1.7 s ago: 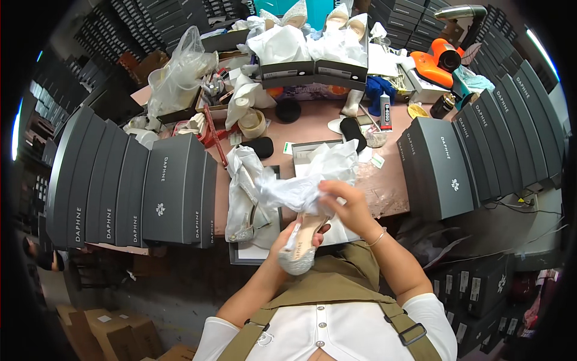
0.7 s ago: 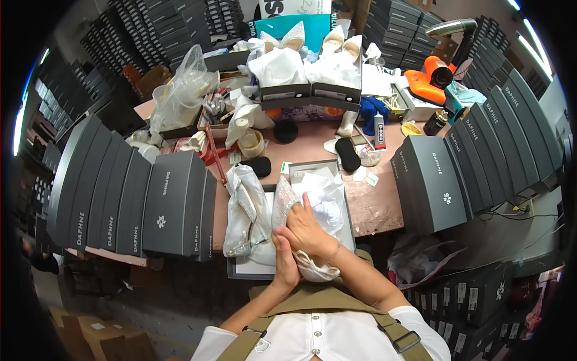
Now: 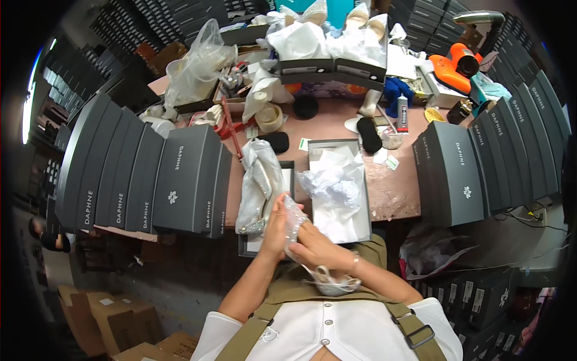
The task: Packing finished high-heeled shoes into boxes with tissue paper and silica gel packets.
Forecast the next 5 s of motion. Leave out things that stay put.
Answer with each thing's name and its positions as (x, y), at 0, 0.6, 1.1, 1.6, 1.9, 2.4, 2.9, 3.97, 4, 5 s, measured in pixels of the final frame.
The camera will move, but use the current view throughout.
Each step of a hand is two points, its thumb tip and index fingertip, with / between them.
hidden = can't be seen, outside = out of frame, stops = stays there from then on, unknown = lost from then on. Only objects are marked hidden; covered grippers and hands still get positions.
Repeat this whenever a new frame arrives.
silver glitter high-heeled shoe: (307, 251) (316, 248) (248, 218) (234, 225) (242, 220) (300, 225) (293, 225) (287, 222) (286, 221) (272, 217)
silver glitter high-heeled shoe: (261, 190) (261, 190) (261, 190) (267, 189) (306, 189) (350, 227) (350, 227) (334, 215) (334, 214) (356, 206)
left hand: (277, 201)/(289, 193) (281, 211)/(293, 190) (256, 230)/(267, 223) (244, 239)/(256, 231) (252, 240)/(262, 230) (290, 246)/(289, 230) (283, 246)/(275, 228) (284, 249)/(278, 227) (285, 248)/(277, 226) (272, 226)/(305, 219)
right hand: (289, 247)/(288, 223) (322, 254)/(311, 233) (291, 211)/(284, 198) (268, 207)/(270, 208) (325, 213)/(318, 207) (358, 254)/(352, 250) (358, 253)/(351, 247) (344, 244)/(338, 238) (344, 243)/(338, 238) (374, 224)/(361, 207)

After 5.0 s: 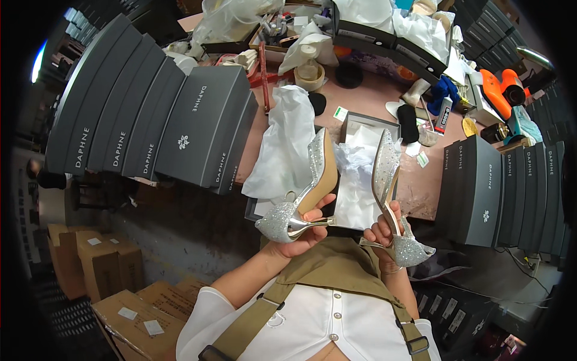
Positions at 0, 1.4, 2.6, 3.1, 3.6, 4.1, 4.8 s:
silver glitter high-heeled shoe: (307, 191) (317, 203) (290, 158) stops
silver glitter high-heeled shoe: (390, 199) (365, 210) (429, 184) stops
thin translucent white wrapping sheet: (355, 162) (355, 162) (356, 155) (336, 167) (344, 197) (265, 151) (324, 215)
thin translucent white wrapping sheet: (358, 164) (358, 164) (357, 157) (342, 171) (347, 197) (447, 170) (379, 154)
left hand: (294, 197)/(331, 197) (312, 225)/(307, 209) (342, 178)/(335, 134) (308, 151)/(306, 142) (339, 182)/(335, 163) (220, 145)/(233, 134) (305, 171)/(290, 137)
right hand: (401, 221)/(392, 200) (360, 239)/(359, 226) (372, 181)/(376, 162) (416, 216)/(408, 213) (364, 179)/(360, 188) (463, 167)/(462, 154) (352, 166)/(359, 161)

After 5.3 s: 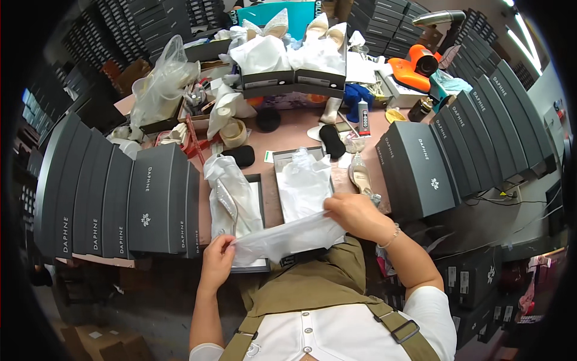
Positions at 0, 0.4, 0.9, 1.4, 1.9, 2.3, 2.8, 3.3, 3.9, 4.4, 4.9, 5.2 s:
silver glitter high-heeled shoe: (226, 204) (226, 204) (226, 204) (226, 204) (226, 204) (226, 204) (226, 204) (226, 204) (220, 228) (244, 306) (251, 274) (264, 255)
thin translucent white wrapping sheet: (287, 236) (296, 235) (282, 243) (295, 180) (267, 190) (285, 216) (267, 232) (288, 195) (287, 182) (253, 238) (272, 234) (277, 233)
left hand: (235, 246)/(237, 240) (226, 225)/(223, 226) (247, 228)/(243, 224) (281, 226)/(263, 190) (247, 194)/(253, 182) (237, 209)/(239, 208) (238, 218)/(234, 215) (251, 240)/(243, 233) (241, 239)/(248, 228) (272, 252)/(289, 244) (272, 250)/(277, 240) (277, 256)/(286, 243)
right hand: (328, 215)/(332, 210) (382, 211)/(386, 206) (299, 235)/(297, 218) (288, 217)/(277, 206) (297, 190)/(298, 176) (354, 198)/(358, 188) (275, 220)/(272, 206) (309, 189)/(312, 190) (307, 188)/(305, 182) (288, 249)/(286, 245) (303, 242)/(294, 227) (311, 238)/(303, 222)

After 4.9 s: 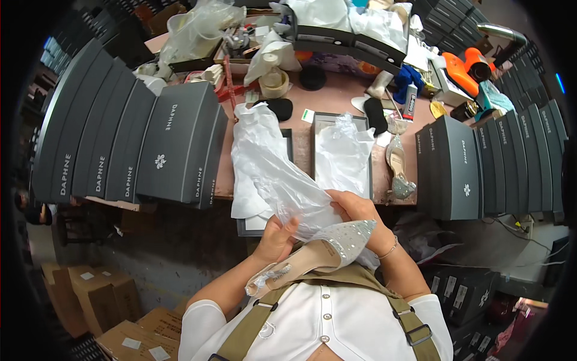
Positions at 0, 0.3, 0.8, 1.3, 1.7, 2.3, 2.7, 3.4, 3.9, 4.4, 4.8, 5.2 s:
silver glitter high-heeled shoe: (311, 256) (330, 235) (327, 248) (332, 247) (318, 250) (323, 238) (327, 240) (297, 224) (313, 223) (312, 215) (308, 222) (312, 221)
thin translucent white wrapping sheet: (302, 199) (308, 198) (308, 195) (303, 191) (309, 211) (332, 196) (326, 216) (323, 197) (311, 200) (312, 198) (302, 199) (298, 179)
left hand: (297, 216)/(304, 206) (302, 224)/(312, 211) (304, 229)/(311, 210) (292, 221)/(300, 202) (291, 208)/(300, 185) (294, 213)/(297, 186) (303, 221)/(303, 191) (290, 202)/(285, 177) (303, 215)/(289, 181) (304, 202)/(294, 170) (296, 203)/(286, 171) (297, 201)/(285, 167)
right hand: (333, 214)/(327, 196) (343, 211)/(338, 192) (346, 199)/(338, 185) (349, 192)/(346, 187) (322, 203)/(309, 183) (325, 222)/(321, 212) (350, 195)/(350, 177) (353, 188)/(354, 188) (302, 212)/(307, 203) (310, 244)/(308, 218) (308, 236)/(305, 218) (306, 200)/(311, 176)

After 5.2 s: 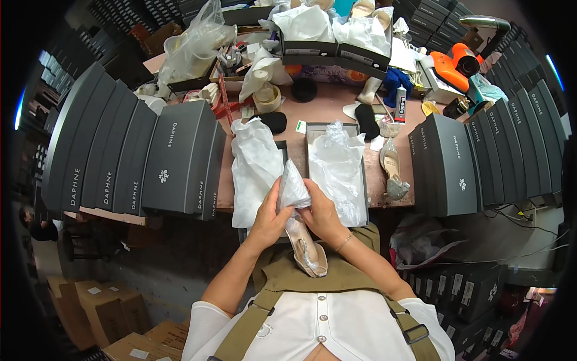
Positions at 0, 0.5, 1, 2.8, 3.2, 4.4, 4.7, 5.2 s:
silver glitter high-heeled shoe: (299, 221) (305, 225) (283, 227) (273, 173) stops
thin translucent white wrapping sheet: (293, 188) (300, 192) (302, 202) (280, 160) stops
thin translucent white wrapping sheet: (337, 165) (337, 165) (337, 165) (332, 187) (311, 198) (314, 204) (311, 210) (294, 210)
left hand: (293, 208)/(280, 178) (298, 209)/(289, 184) (301, 209)/(305, 188) (308, 171)/(305, 154) (250, 191)/(248, 182) (227, 197)/(232, 196) (240, 205)/(242, 198) (233, 194)/(240, 182)
right hand: (302, 208)/(305, 184) (318, 211)/(315, 183) (319, 211)/(320, 180) (334, 193)/(329, 158) (365, 207)/(365, 199) (401, 195)/(401, 196) (389, 231)/(383, 202) (359, 227)/(359, 220)

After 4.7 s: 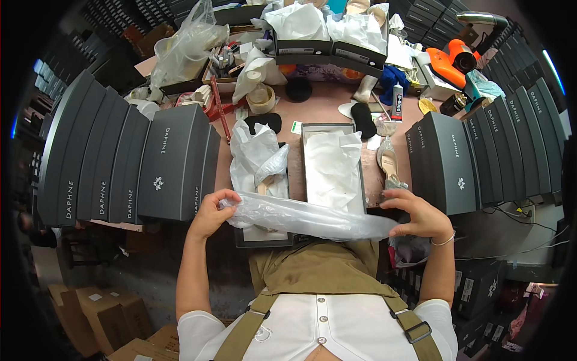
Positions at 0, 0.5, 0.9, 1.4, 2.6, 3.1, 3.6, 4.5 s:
silver glitter high-heeled shoe: (389, 165) (389, 165) (389, 165) (389, 165) (324, 212) (312, 282) (317, 273) (324, 255)
thin translucent white wrapping sheet: (308, 218) (294, 216) (312, 216) (309, 205) (364, 182) (349, 192) (299, 221) (301, 201)
left hand: (236, 210)/(237, 203) (228, 200)/(234, 187) (257, 199)/(271, 181) (281, 185)/(267, 162) (319, 190)/(322, 181) (306, 241)/(328, 252) (309, 231)/(308, 220) (304, 231)/(310, 216)
right hand: (388, 232)/(382, 203) (357, 228)/(358, 221) (336, 222)/(339, 190) (328, 207)/(337, 209) (387, 204)/(386, 200) (365, 184)/(368, 181) (332, 225)/(334, 226) (339, 219)/(339, 216)

